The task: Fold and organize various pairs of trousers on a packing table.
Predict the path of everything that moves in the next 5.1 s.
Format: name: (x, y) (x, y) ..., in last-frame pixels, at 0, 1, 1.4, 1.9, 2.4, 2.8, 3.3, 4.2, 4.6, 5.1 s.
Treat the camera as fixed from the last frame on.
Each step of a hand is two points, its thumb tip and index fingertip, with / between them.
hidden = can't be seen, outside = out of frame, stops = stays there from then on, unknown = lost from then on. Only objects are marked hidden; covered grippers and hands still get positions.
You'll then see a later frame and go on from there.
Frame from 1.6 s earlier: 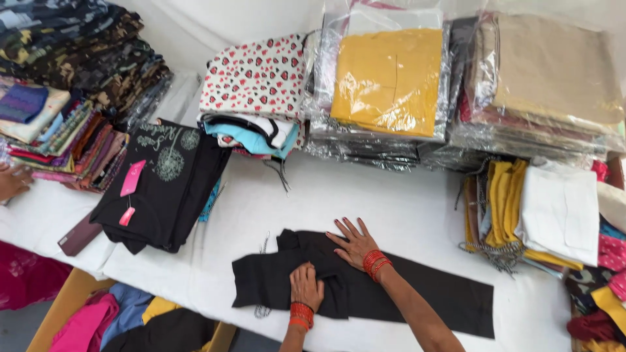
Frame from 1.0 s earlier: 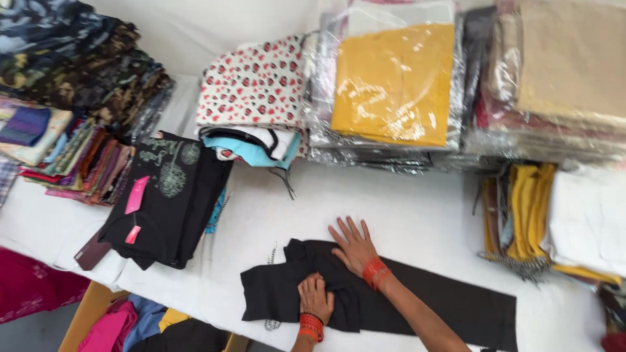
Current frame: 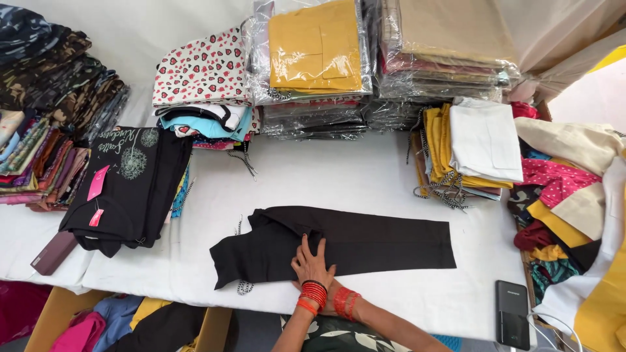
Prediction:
black drawstring trousers: (333, 242) (338, 239) (336, 240) (336, 241) (333, 242) (348, 234) (347, 237) (347, 235) (352, 237) (347, 239)
left hand: (333, 264)/(320, 237) (316, 255)/(328, 245) (277, 249)/(274, 240) (240, 251)/(218, 250) (239, 250)/(233, 260) (349, 244)/(352, 229) (273, 258)/(262, 242) (265, 262)/(260, 244) (335, 244)/(334, 223) (314, 233)/(301, 211)
right hand: (304, 305)/(300, 283) (290, 306)/(284, 285) (366, 277)/(361, 253) (431, 243)/(450, 227) (424, 244)/(441, 229) (424, 237)/(411, 226) (425, 233)/(425, 229) (453, 238)/(460, 235) (340, 251)/(344, 228) (432, 220)/(448, 203)

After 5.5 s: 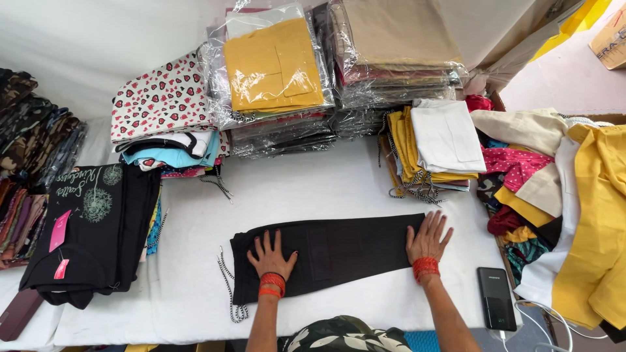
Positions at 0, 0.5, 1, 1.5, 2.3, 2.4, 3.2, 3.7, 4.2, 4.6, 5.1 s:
black drawstring trousers: (328, 254) (328, 253) (326, 255) (327, 254) (327, 254) (327, 254) (324, 258) (323, 256) (323, 258) (298, 264) (299, 263)
left hand: (298, 256)/(278, 233) (279, 295)/(265, 274) (274, 299)/(274, 291) (269, 297)/(272, 293) (272, 300)/(274, 293) (276, 295)/(275, 287) (310, 261)/(305, 242) (309, 259)/(305, 240) (335, 250)/(333, 239) (329, 244)/(326, 241) (319, 249)/(309, 234)
right hand: (412, 227)/(433, 212) (434, 243)/(456, 234) (437, 255)/(439, 255) (433, 253)/(439, 257) (431, 257)/(437, 260) (425, 253)/(434, 247) (408, 232)/(426, 218) (414, 242)/(434, 235) (405, 237)/(415, 237) (356, 256)/(355, 244) (377, 253)/(379, 246)

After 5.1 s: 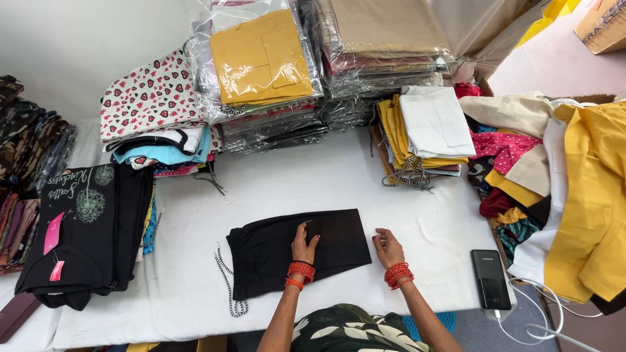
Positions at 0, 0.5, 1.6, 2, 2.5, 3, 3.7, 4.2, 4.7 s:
black drawstring trousers: (298, 250) (295, 250) (297, 252) (302, 249) (340, 245) (324, 247) (320, 251) stops
left hand: (317, 236)/(307, 222) (336, 242)/(329, 221) (299, 246)/(297, 235) (318, 256)/(313, 242) (364, 257)/(362, 239) (347, 261)/(345, 255) (323, 290)/(328, 293) (300, 246)/(288, 240) (289, 246)/(285, 244)
right hand: (374, 237)/(377, 230) (339, 241)/(342, 219) (352, 240)/(366, 227) (356, 234)/(364, 235) (388, 230)/(392, 230) (324, 241)/(330, 236) (317, 250)/(309, 247) (360, 239)/(359, 227) (350, 236)/(351, 228)

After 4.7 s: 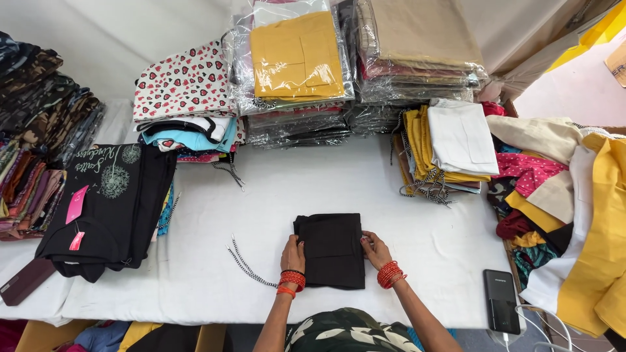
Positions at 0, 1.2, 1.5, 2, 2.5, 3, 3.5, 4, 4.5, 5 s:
left hand: (300, 241)/(297, 239) (300, 240)/(296, 236) (337, 251)/(341, 245) (348, 259)/(350, 246) (347, 260)/(349, 243) (346, 262)/(353, 245) (328, 238)/(333, 230) (355, 243)/(358, 227) (355, 240)/(361, 226) (345, 215)/(344, 202)
right hand: (362, 238)/(363, 230) (362, 246)/(372, 247) (363, 243)/(371, 244) (362, 244)/(368, 246) (360, 245)/(364, 244) (358, 246)/(360, 242) (348, 253)/(343, 242) (339, 271)/(344, 249) (336, 290)/(338, 263) (346, 299)/(337, 276)

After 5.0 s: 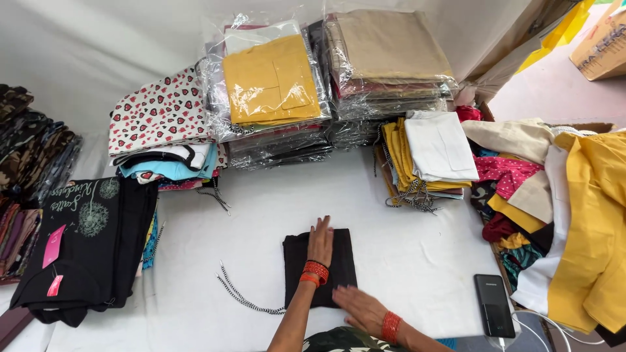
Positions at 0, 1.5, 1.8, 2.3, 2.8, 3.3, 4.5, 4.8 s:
black drawstring trousers: (320, 267) (321, 268) (324, 270) (318, 272) (348, 247) (451, 222) (431, 174) (436, 170)
left hand: (334, 233)/(332, 219) (299, 280)/(286, 261) (299, 277)/(285, 266) (296, 266)/(285, 269) (359, 238)/(345, 231) (473, 199)/(453, 193) (438, 194)/(423, 201) (439, 189)/(442, 195)
right hand: (341, 320)/(330, 297) (335, 316)/(327, 290) (372, 308)/(368, 283) (413, 271)/(420, 251) (410, 274)/(420, 255) (405, 279)/(413, 260) (438, 268)/(432, 258) (468, 198)/(450, 207)

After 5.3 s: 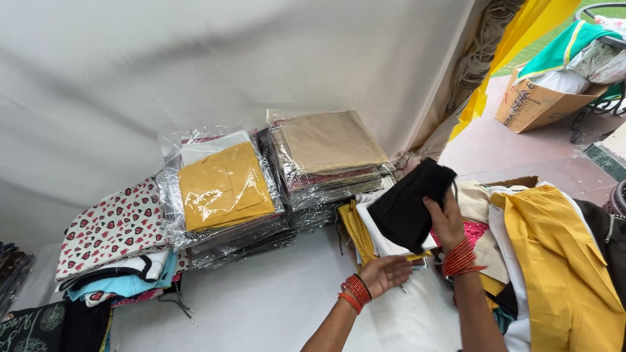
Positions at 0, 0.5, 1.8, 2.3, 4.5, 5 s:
black drawstring trousers: (411, 206) (390, 214) (380, 220) (378, 215) (385, 232) hidden
mustard yellow trousers: (558, 269) (558, 269) (558, 269) (558, 269) (464, 255) (369, 351)
left hand: (391, 256)/(405, 257) (334, 218)/(367, 213) (380, 236)/(365, 212) (377, 228)/(364, 207) unknown
right hand: (427, 200)/(431, 182) (417, 194)/(406, 180) (405, 219)/(416, 209) (377, 223)/(385, 200) (514, 228)/(509, 231) (437, 268)/(414, 255)

